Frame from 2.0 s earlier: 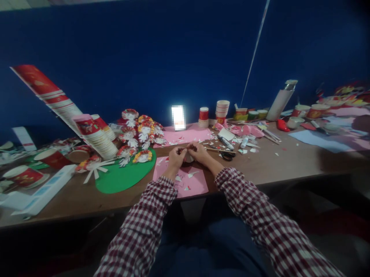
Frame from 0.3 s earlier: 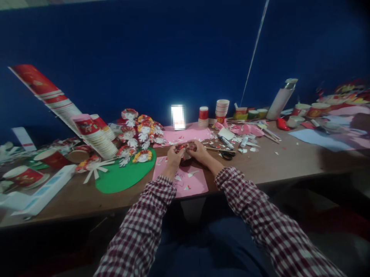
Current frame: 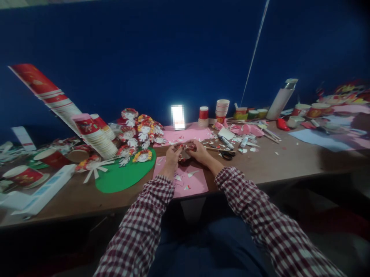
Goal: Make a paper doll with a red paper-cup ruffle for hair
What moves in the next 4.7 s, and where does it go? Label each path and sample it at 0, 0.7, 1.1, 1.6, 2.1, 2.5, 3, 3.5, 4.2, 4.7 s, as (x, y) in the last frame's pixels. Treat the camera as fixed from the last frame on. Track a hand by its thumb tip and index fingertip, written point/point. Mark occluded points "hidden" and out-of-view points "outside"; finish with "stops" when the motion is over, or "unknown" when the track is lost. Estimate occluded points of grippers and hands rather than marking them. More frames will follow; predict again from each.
right hand: (186, 151)/(186, 143) (187, 150)/(187, 145) (189, 149)/(188, 144) (189, 150)/(189, 143) (188, 150)/(189, 143) (187, 150)/(189, 143) (187, 151)/(188, 144) (188, 148)/(188, 145) (188, 148)/(186, 146) (189, 143)/(189, 150)

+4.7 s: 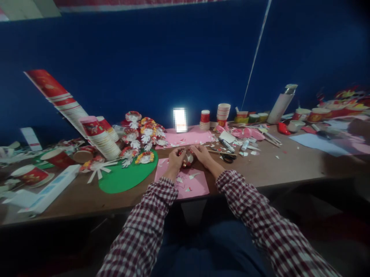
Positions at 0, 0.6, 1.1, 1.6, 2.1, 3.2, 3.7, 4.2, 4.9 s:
right hand: (191, 146)/(191, 152) (189, 151)/(189, 151) (189, 152)/(188, 152) (193, 143)/(191, 151) (189, 151)/(188, 149) (190, 150)/(190, 149) (190, 151)/(190, 148) (187, 153)/(189, 148) (190, 148)/(188, 149)

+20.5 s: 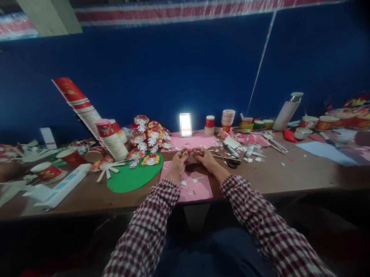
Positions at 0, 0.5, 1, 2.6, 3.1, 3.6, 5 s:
red and white paper-cup ruffle: (192, 156) (192, 155) (193, 155) (192, 154) (192, 152) (178, 154) (183, 162)
pink paper sheet with scraps: (186, 181) (186, 181) (186, 181) (186, 181) (186, 181) (180, 192) (188, 172)
right hand: (193, 156)/(193, 150) (195, 154)/(195, 148) (194, 155)/(194, 150) (194, 156)/(195, 150) (197, 155)/(199, 149) (188, 169)/(191, 157) (197, 173)/(193, 167)

